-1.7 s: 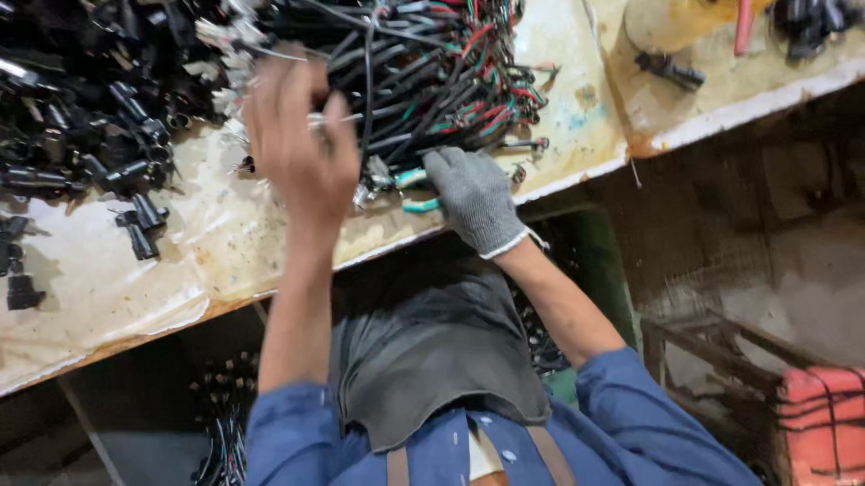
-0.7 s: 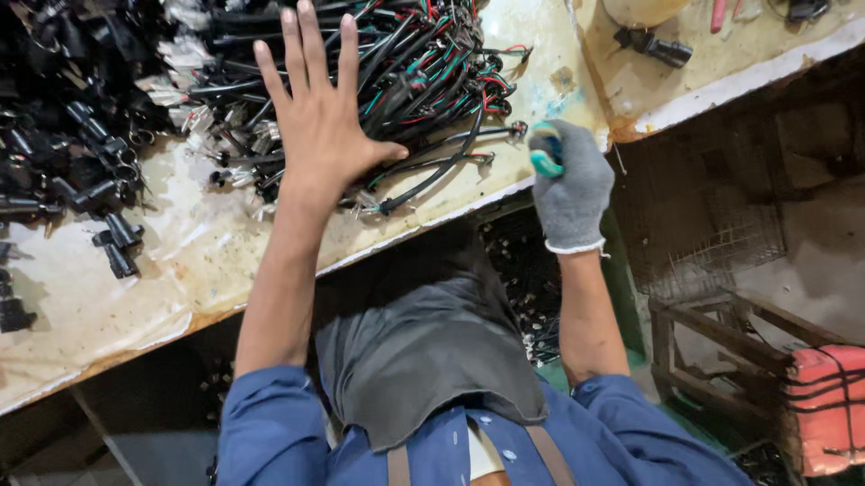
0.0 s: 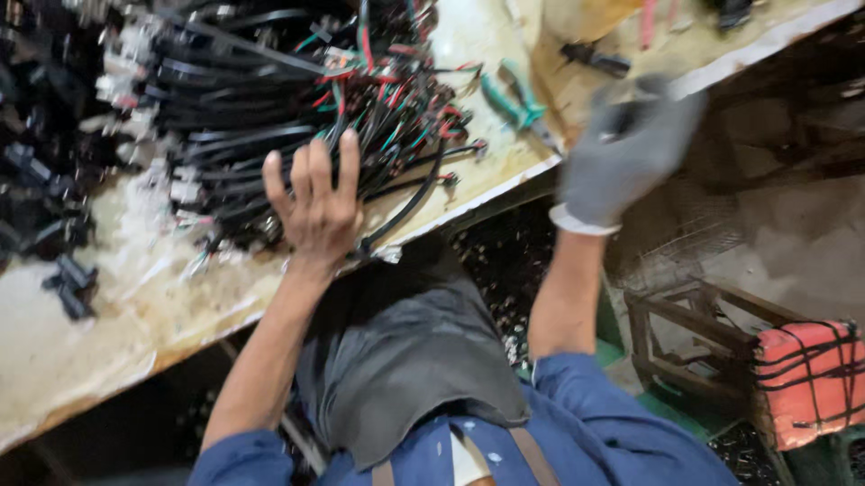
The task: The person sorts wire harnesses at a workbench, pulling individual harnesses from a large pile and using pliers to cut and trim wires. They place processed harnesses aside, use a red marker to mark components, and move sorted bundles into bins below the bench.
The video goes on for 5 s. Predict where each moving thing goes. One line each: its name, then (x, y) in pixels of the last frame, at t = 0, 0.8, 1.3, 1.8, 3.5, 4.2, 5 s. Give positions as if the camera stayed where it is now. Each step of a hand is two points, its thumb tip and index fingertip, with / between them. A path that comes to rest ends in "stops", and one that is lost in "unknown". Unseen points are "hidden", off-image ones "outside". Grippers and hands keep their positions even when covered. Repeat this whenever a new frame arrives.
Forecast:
red-handled brush: (647, 23) (466, 162) (512, 92) (488, 34) (357, 21) (428, 134) (463, 186)
left hand: (338, 175)/(343, 134) (337, 184)/(337, 131) (345, 185)/(338, 131) (345, 188)/(340, 129) (353, 191)/(335, 128) (357, 187)/(335, 159) (357, 181)/(333, 158)
right hand: (596, 93)/(646, 72) (498, 161)/(505, 166) (560, 56)/(553, 67) (543, 3)/(542, 6) outside/(398, 0) (460, 85)/(475, 118) (502, 164)/(500, 177)

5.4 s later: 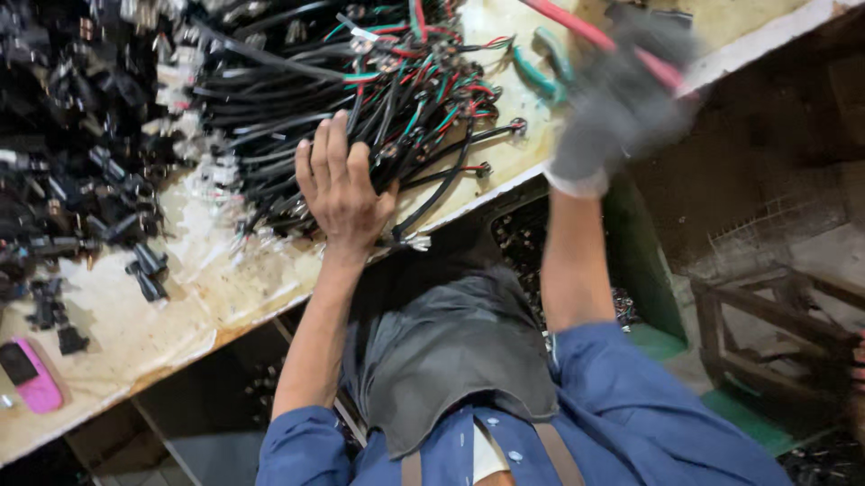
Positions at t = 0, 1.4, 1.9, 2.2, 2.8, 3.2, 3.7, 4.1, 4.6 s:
red-handled brush: (595, 38) hidden outside outside outside stops
pile of black wire harnesses: (331, 108) (331, 108) (331, 108) (331, 108) (331, 108) (269, 80) (281, 86) (302, 63) (333, 33)
left hand: (392, 169)/(362, 146) (391, 159)/(358, 137) (379, 164)/(361, 131) (396, 161)/(364, 134) (399, 169)/(374, 128) (383, 146)/(372, 109) (371, 230)/(361, 170) (277, 43)/outside outside

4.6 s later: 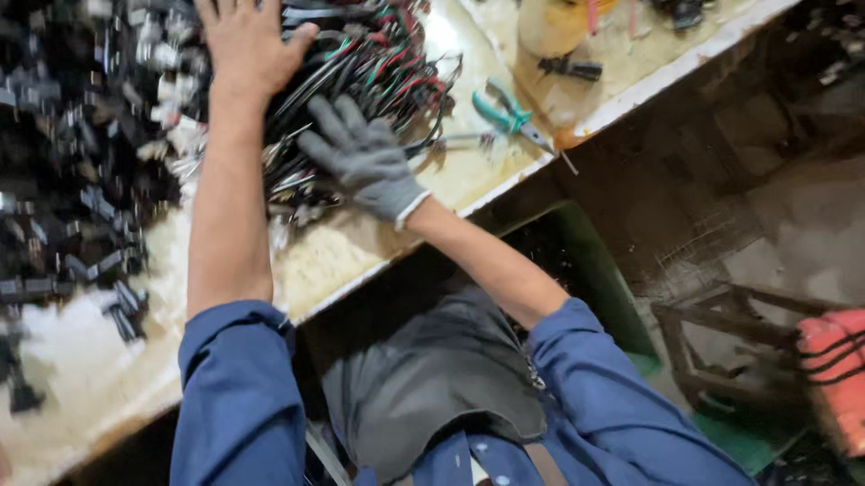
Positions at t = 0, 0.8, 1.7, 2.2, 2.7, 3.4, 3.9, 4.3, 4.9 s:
teal-handled pliers: (512, 117) (494, 152) (469, 195) (472, 199) (450, 289) (462, 255) (470, 202) (380, 225) (376, 212)
pile of black wire harnesses: (318, 88) (305, 115) stops
black ignition lock barrel: (130, 297) (128, 301) (291, 344) (364, 332) (366, 345) (383, 355) (373, 371) (377, 365) (382, 358)
black wire harness with white connector: hidden (448, 175) (448, 175) (453, 174) (430, 253) (411, 263) (412, 290) (446, 323) (437, 314)
left hand: (317, 32)/outside (154, 306)/(103, 300) (321, 338)/(290, 325) (383, 346)/(363, 316) (360, 345)/(369, 320) (370, 351)/(381, 331) (358, 378)/(382, 328) (369, 347)/(369, 336) unknown
right hand: (324, 187)/(305, 142) (467, 171)/(472, 150) (481, 197)/(472, 178) (472, 196)/(461, 165) (392, 325)/(402, 299) (380, 301)/(382, 286) (397, 217)/(404, 205) (375, 208)/(359, 198) (372, 207)/(355, 196)

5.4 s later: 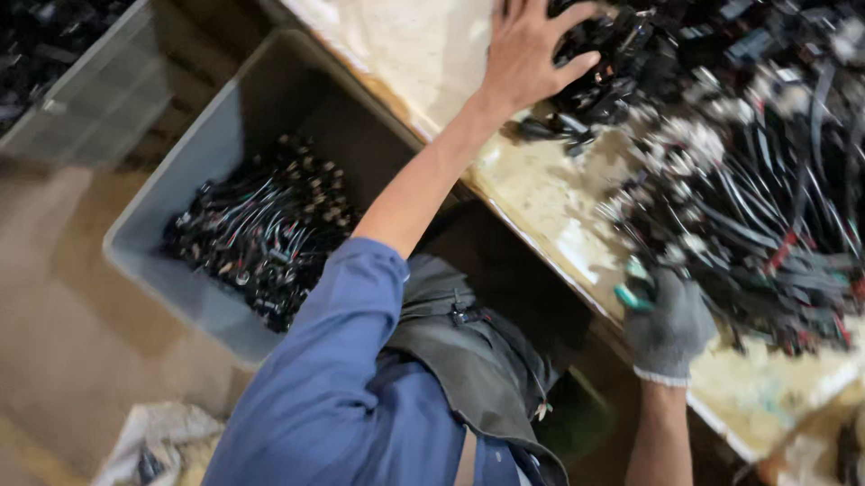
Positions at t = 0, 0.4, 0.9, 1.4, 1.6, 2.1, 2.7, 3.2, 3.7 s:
teal-handled pliers: (634, 286) (676, 338) (709, 235) (744, 305) (655, 291) (632, 300) (598, 310) (598, 404) (584, 380)
pile of black wire harnesses: (750, 216) (750, 216) (745, 219) (785, 211) (772, 224) (705, 283) stops
pile of black ignition locks: (649, 61) (577, 46) (539, 39) (539, 39) (539, 39) (549, 14) (506, 123) stops
black wire harness with white connector: hidden hidden hidden hidden hidden hidden (616, 235) (600, 259) (567, 247)
left hand: (600, 54)/(594, 2) (600, 140)/(611, 81) (598, 280)/(631, 276) (602, 284)/(631, 268) (600, 241)/(613, 238) (640, 84)/(653, 50) (618, 230)/(624, 188) (537, 344)/(559, 325) (545, 354)/(559, 329)
right hand: (626, 277)/(651, 269) (684, 332)/(710, 324) (699, 232)/(738, 231) (739, 288)/(769, 288) (640, 272)/(682, 274) (629, 293)/(665, 291) (606, 324)/(629, 307) (577, 349)/(590, 352) (563, 354)/(581, 348)

